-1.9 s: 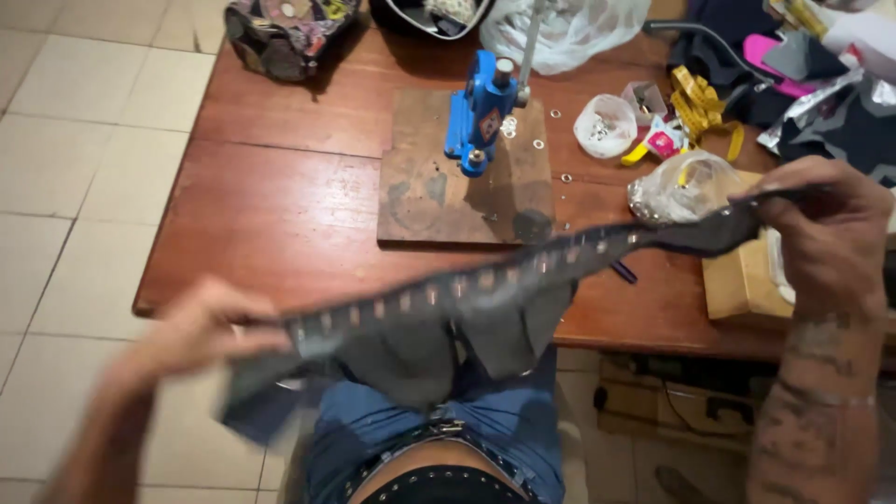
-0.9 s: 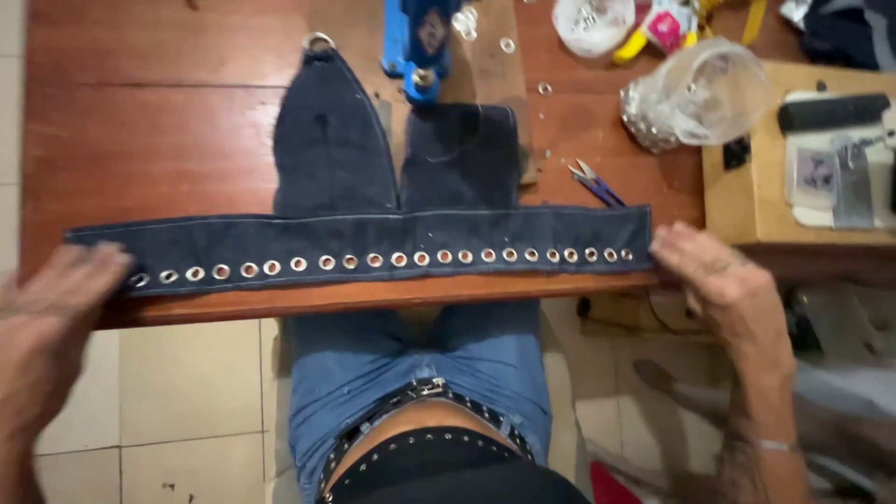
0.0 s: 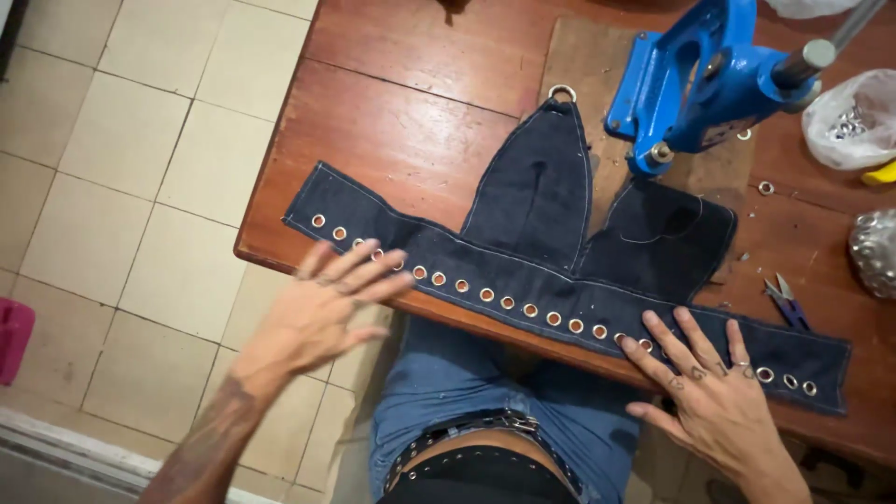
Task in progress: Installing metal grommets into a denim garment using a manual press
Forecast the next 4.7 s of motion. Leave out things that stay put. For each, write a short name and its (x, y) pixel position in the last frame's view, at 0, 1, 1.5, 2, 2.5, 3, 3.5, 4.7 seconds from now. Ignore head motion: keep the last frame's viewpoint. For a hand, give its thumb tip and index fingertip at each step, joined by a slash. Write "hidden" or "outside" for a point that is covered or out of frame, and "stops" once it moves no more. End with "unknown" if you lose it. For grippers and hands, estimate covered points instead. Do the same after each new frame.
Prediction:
denim garment with grommets: (553, 294) (526, 294) (533, 299) (533, 282) (545, 268) (533, 281) (638, 385) (575, 300)
left hand: (391, 335)/(414, 274) (366, 198)/(341, 139) (370, 199)/(343, 139) unknown
right hand: (629, 407)/(624, 339) (721, 358)/(767, 293) (726, 359)/(775, 294) outside (846, 406)/(847, 381) outside (707, 401)/(728, 311) (662, 304)/(694, 259)

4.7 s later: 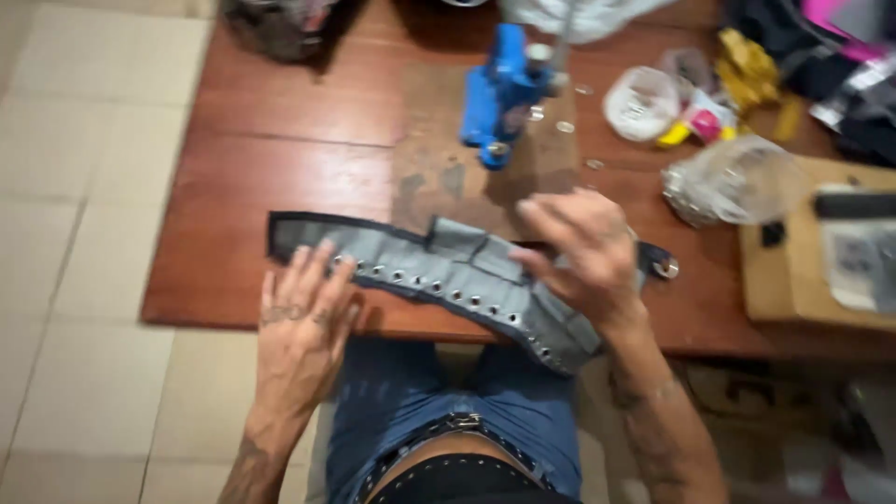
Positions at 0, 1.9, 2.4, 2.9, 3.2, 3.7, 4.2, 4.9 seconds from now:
denim garment with grommets: (469, 280) (524, 263) (523, 263) (538, 273) (499, 285) (456, 282) (441, 268) (437, 281)
left hand: (346, 301)/(340, 256) (245, 298)/(226, 262) (223, 311)/(208, 285) (318, 333)/(322, 298) (234, 292)/(238, 281) unknown
right hand: (522, 256)/(534, 216) (711, 323)/(737, 288) unknown

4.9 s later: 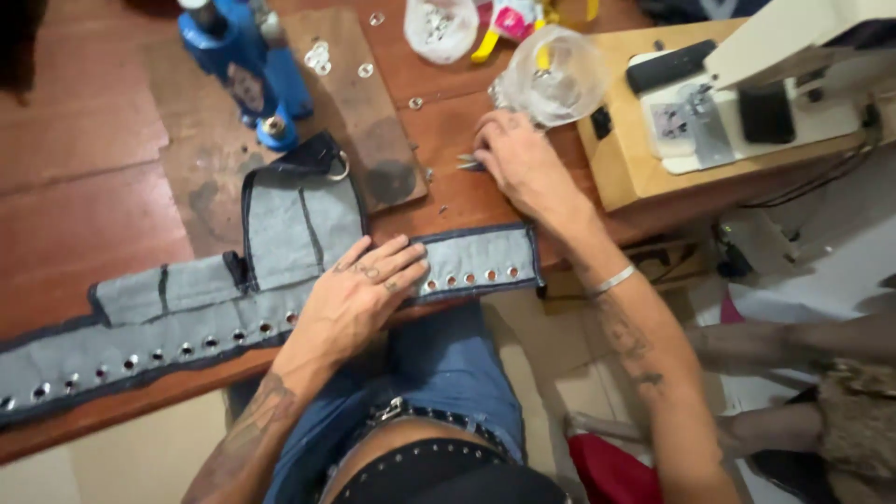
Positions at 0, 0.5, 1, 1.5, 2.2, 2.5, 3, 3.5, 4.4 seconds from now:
denim garment with grommets: (259, 308) (241, 309) (222, 321) (272, 308) (314, 277) (318, 289) (321, 286) (313, 279) (286, 282)
purple thread snips: (475, 162) hidden hidden hidden hidden hidden (370, 312) (274, 325) (253, 315)
left hand: (413, 289)/(428, 265) (136, 321)/(133, 310) outside outside (208, 329)/(196, 320) (200, 333)/(192, 319) (240, 323)/(234, 325) (234, 321)/(247, 321) (234, 318)/(240, 329)
right hand: (479, 155)/(482, 142) (509, 166)/(514, 162) (493, 260)/(504, 234) (532, 235)/(535, 211) (359, 308)/(340, 280) (377, 298)/(360, 271) (350, 324)/(341, 289) (267, 341)/(276, 315) (249, 328)/(278, 320)

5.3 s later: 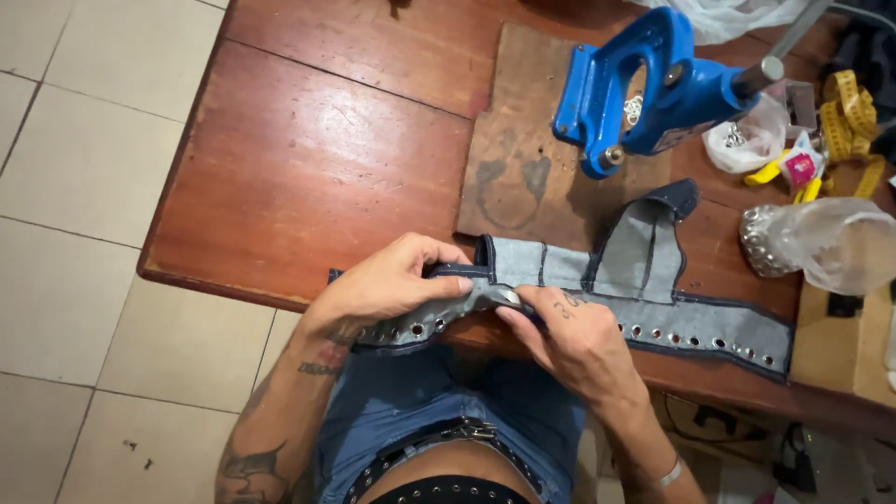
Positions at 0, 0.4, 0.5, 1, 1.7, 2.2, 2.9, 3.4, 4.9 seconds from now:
denim garment with grommets: (588, 287) (585, 268) (584, 264) (581, 264) (580, 279) (582, 285) (585, 264) (596, 257) (582, 271)
purple thread snips: (515, 301) (499, 293) (500, 292) (488, 292) (503, 299) (496, 296) (496, 293) (490, 290) (488, 291)
right hand: (505, 314)/(510, 295) (500, 304)/(502, 288) (501, 302)/(500, 286) (501, 299)/(494, 291) (501, 313)/(504, 298) (495, 310)/(504, 297) (495, 301)/(498, 285) (496, 294)/(487, 280) (489, 302)/(490, 291)

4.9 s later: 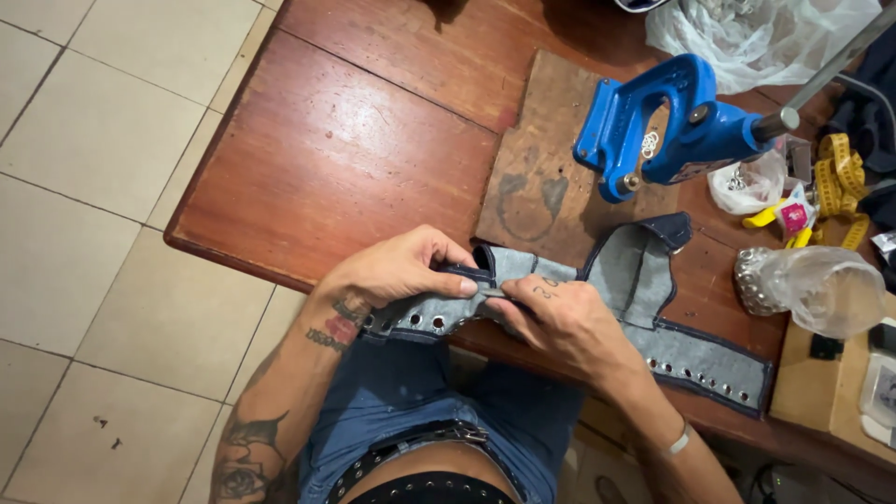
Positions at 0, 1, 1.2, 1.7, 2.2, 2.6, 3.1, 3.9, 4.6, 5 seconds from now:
denim garment with grommets: (588, 283) (586, 280) (586, 281) (583, 287) (584, 279) (582, 278) (590, 264) (594, 263) (600, 266) (578, 295)
purple thread snips: (497, 293) (505, 298) (504, 298) (521, 300) (497, 294) (494, 293) (499, 292) (502, 293) (491, 290) (508, 305)
right hand: (498, 303)/(499, 293) (500, 308)/(506, 302) (498, 305)/(504, 304) (509, 310)/(515, 296) (502, 304)/(504, 291) (499, 305)/(500, 294) (504, 299)/(504, 286) (509, 299)/(502, 285) (500, 298)/(496, 289) (504, 323)/(520, 310)

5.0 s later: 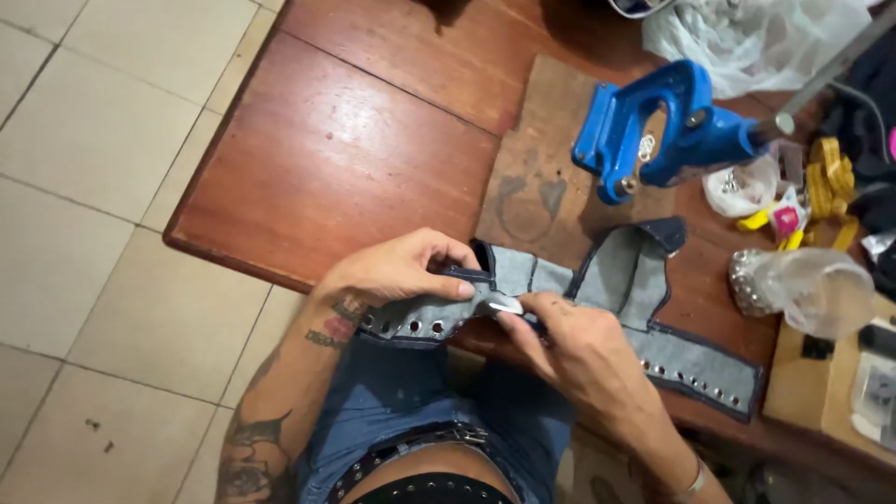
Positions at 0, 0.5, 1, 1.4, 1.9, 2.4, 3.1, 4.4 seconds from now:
denim garment with grommets: (581, 297) (580, 304) (585, 311) (583, 312) (586, 317) (587, 316) (589, 319) (583, 332)
purple thread snips: (511, 307) (500, 312) (496, 311) (516, 327) (521, 324) (528, 324) hidden (703, 305)
left hand: (476, 297)/(481, 292) (483, 313)/(482, 306) (479, 308)/(479, 304) (480, 307)/(479, 300) (480, 300)/(480, 293) (482, 300)/(484, 290) (482, 299)/(482, 291) (469, 302)/(462, 299)
right hand: (507, 324)/(523, 311) (499, 324)/(504, 317) (494, 319)/(498, 314) (495, 315)/(495, 324) (494, 303)/(486, 325) (496, 298)/(487, 331) (495, 297)/(492, 330) (785, 266)/(783, 268)

